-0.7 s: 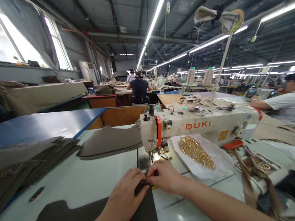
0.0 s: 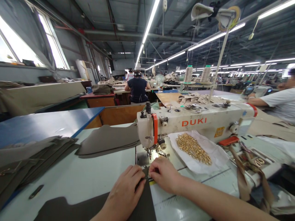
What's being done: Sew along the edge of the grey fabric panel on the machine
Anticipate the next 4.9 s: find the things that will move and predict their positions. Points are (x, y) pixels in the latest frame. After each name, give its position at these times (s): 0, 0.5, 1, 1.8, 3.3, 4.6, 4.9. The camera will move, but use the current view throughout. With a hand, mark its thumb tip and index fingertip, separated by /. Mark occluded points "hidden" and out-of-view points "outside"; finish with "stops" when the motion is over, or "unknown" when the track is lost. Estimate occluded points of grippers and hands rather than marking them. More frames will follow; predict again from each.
grey fabric panel: (94, 207) (94, 207) (97, 207) (101, 207) (111, 173) stops
left hand: (142, 179)/(146, 180) (143, 179)/(148, 183) (145, 180)/(148, 185) (146, 178)/(150, 182) (148, 162)/(153, 160) (147, 162)/(150, 157) (147, 164)/(149, 157)
right hand: (152, 174)/(150, 177) (151, 173)/(150, 177) (150, 173)/(149, 175) (150, 213)/(156, 203) (151, 171)/(152, 169) stops

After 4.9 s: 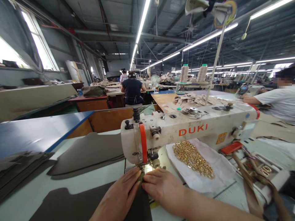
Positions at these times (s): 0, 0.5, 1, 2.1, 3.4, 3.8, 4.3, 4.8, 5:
grey fabric panel: (90, 201) (90, 201) (80, 220) outside outside outside outside outside (87, 216)
left hand: (139, 184)/(141, 173) (138, 181)/(143, 174) (138, 187)/(142, 190) (139, 187)/(142, 193) (138, 187)/(143, 191) (140, 188)/(143, 194) (138, 186)/(142, 192) (139, 187)/(143, 190) (139, 186)/(143, 188)
right hand: (144, 194)/(146, 191) (145, 193)/(146, 192) (147, 211)/(145, 210) (154, 203)/(153, 209) (146, 181)/(144, 186) (149, 196)/(146, 201) unknown

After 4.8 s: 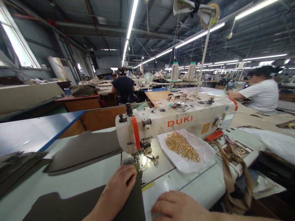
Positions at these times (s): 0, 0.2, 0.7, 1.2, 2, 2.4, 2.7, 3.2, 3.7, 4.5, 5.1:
grey fabric panel: (85, 206) (88, 200) (94, 195) (95, 192) (87, 201) (82, 205) (85, 201) (89, 189) (89, 192) (89, 191) (93, 185)
left hand: (134, 174)/(138, 177) (134, 173)/(137, 175) (137, 173)/(139, 174) (138, 175)/(139, 175) (135, 173)/(139, 177) (132, 176)/(139, 177) (131, 172)/(139, 174) (133, 163)/(139, 166) (133, 162)/(139, 165) (133, 167)/(138, 164) (130, 170)/(137, 165)
right hand: outside outside/(141, 214) (148, 210)/(150, 207) (135, 208)/(141, 202) (137, 207)/(140, 203) (139, 187)/(139, 186) (140, 186)/(140, 183) (141, 177)/(141, 175) (142, 176)/(140, 174) (140, 179)/(142, 178) (140, 176)/(142, 175)

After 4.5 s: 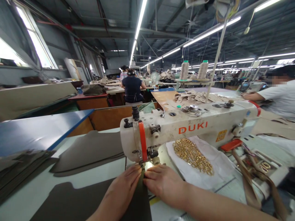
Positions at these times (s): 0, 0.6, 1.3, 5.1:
grey fabric panel: (91, 198) (97, 191) (92, 197) (90, 150)
right hand: (145, 188)/(147, 187) (146, 185)/(148, 184) (146, 186)/(148, 185) outside

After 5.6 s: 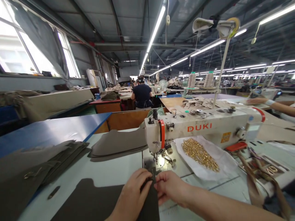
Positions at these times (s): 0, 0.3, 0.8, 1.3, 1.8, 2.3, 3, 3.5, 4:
left hand: (148, 182)/(153, 179) (150, 181)/(154, 182) (151, 180)/(155, 185) stops
right hand: (149, 187)/(149, 193) (160, 177)/(157, 178) (156, 175)/(155, 176) (159, 172)/(156, 174) (154, 178)/(157, 180) (158, 174)/(156, 173) (160, 176)/(159, 178) (157, 175)/(156, 177) (161, 176)/(162, 178)

